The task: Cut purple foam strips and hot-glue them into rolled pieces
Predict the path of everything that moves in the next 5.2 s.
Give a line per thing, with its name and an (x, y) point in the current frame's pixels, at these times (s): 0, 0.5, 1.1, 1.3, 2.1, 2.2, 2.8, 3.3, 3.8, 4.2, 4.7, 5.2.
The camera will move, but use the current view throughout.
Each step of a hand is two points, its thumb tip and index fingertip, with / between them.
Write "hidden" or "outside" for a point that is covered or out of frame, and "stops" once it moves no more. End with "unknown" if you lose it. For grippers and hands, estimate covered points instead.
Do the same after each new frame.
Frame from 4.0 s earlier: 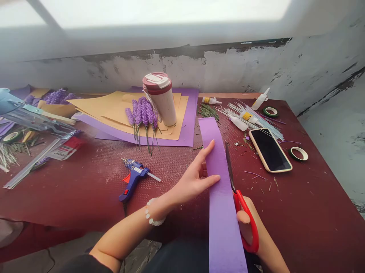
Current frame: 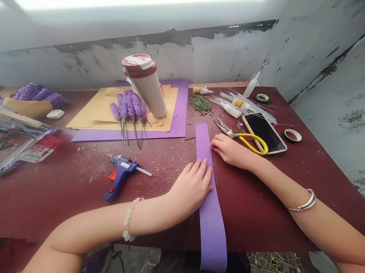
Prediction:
left hand: (210, 183)/(208, 168) (205, 175)/(206, 169) (205, 175)/(207, 166) (204, 176)/(208, 166) (204, 176)/(208, 166) (205, 176)/(208, 165) (204, 176)/(207, 166) (204, 176)/(207, 166) (203, 174)/(206, 166) (204, 174)/(205, 169) (213, 150)/(214, 151) (215, 150)/(214, 151)
right hand: (213, 148)/(213, 154) (216, 147)/(214, 152) (212, 147)/(213, 154) (215, 148)/(216, 154) (212, 149)/(214, 153) (212, 149)/(215, 153) (213, 149)/(216, 152) (214, 149)/(218, 152) (216, 147)/(221, 149) (213, 148)/(212, 153) (225, 139)/(225, 145) (226, 141)/(227, 146)

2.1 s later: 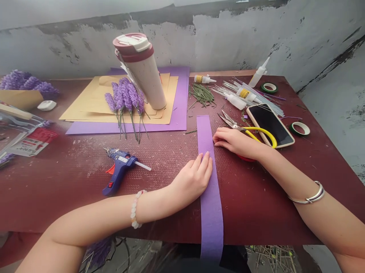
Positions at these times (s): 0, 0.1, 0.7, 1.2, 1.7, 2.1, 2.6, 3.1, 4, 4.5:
left hand: (206, 171)/(211, 160) (207, 171)/(210, 160) (206, 171)/(209, 160) (206, 171)/(209, 160) (205, 168)/(208, 160) (206, 169)/(207, 163) (215, 144)/(216, 145) (217, 143)/(216, 145) (217, 139)/(215, 142) (217, 134)/(217, 138)
right hand: (214, 142)/(217, 147) (214, 143)/(217, 147) (216, 143)/(218, 146) (217, 143)/(221, 146) (219, 141)/(224, 143) (215, 142)/(214, 147) (229, 132)/(228, 139) (230, 134)/(231, 140) (231, 135)/(231, 142) (228, 136)/(227, 140)

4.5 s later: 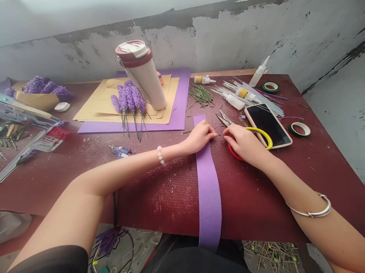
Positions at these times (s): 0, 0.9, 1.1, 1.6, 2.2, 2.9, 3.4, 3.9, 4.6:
long purple foam strip: (209, 186) (209, 186) (209, 186) (209, 186) (209, 194) (208, 206) (207, 220) (207, 220) (208, 227)
left hand: (213, 134)/(213, 138) (215, 127)/(208, 134) (216, 126)/(213, 132) (215, 125)/(218, 132) (201, 128)/(201, 120) (207, 126)/(204, 123) (205, 127)/(219, 117) (224, 155)/(222, 155) (224, 161)/(223, 166)
right hand: (224, 136)/(222, 140) (214, 132)/(217, 138) (216, 125)/(219, 132) (208, 130)/(216, 133) (291, 254)/(299, 245) (238, 172)/(233, 159) (230, 174)/(234, 167) (233, 166)/(231, 154) (229, 166)/(228, 150)

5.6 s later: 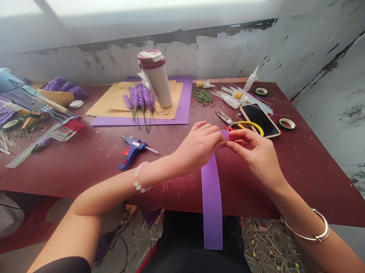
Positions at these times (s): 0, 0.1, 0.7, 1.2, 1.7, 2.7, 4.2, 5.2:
long purple foam strip: (211, 182) (211, 182) (211, 180) (210, 176) (209, 190) (262, 171) (255, 159) (255, 159)
blue hot glue gun: (134, 147) (134, 147) (134, 147) (134, 147) (134, 147) (134, 147) (211, 146) (219, 149)
left hand: (225, 141)/(220, 148) (225, 141)/(222, 147) (222, 143)/(220, 151) (224, 125)/(216, 136) (207, 113)/(204, 128) (199, 152)/(194, 147) (199, 160)/(193, 165) (203, 166)/(207, 162)
right hand: (221, 142)/(225, 138) (222, 141)/(225, 138) (228, 142)/(227, 153) (233, 143)/(237, 146) (235, 157)/(211, 166) (230, 155)/(230, 156) (195, 161)/(190, 163) (226, 167)/(228, 164)

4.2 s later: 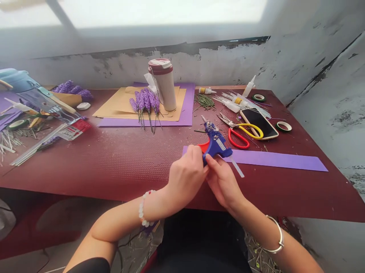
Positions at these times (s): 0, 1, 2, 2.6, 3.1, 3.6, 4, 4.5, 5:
long purple foam strip: (257, 158) (257, 158) (257, 158) (257, 158) (257, 158) (257, 158) (234, 154) (231, 153) (264, 155)
blue hot glue gun: (215, 144) (223, 147) (226, 150) (216, 142) (219, 144) (243, 148) (253, 150) (249, 148) (245, 149)
left hand: (204, 156)/(199, 160) (208, 164)/(211, 159) (213, 164)/(213, 163) (207, 159)/(206, 159) (209, 161)/(208, 161) (223, 173)/(222, 160) (188, 149)/(182, 145) (186, 149)/(182, 146) (184, 148)/(181, 147)
right hand: (203, 154)/(197, 157) (231, 161)/(232, 160) (243, 156)/(238, 170) (238, 158)/(237, 159) (242, 162)/(233, 168) (227, 154)/(222, 155) (235, 158)/(239, 152) (237, 154)/(234, 155) (235, 154)/(240, 170)

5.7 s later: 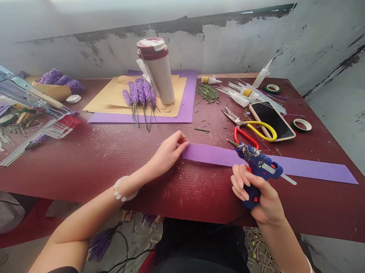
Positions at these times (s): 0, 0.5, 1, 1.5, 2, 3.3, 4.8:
long purple foam strip: (277, 165) (290, 169) (275, 165) (269, 162) (269, 161) (268, 160) (272, 165)
blue hot glue gun: (259, 165) (253, 174) (247, 175) (245, 174) (246, 174) (247, 173) (241, 143)
left hand: (186, 143)/(184, 146) (215, 146)/(215, 142) (216, 150)/(218, 146) (216, 151)/(224, 144) (216, 152)/(223, 144) (213, 150)/(219, 143) (213, 154)/(210, 149)
right hand: (242, 172)/(248, 187) (230, 173)/(228, 177) (226, 174)/(226, 186) (225, 174)/(227, 186) (224, 174)/(227, 187) (225, 172)/(229, 189) (220, 152)/(222, 151)

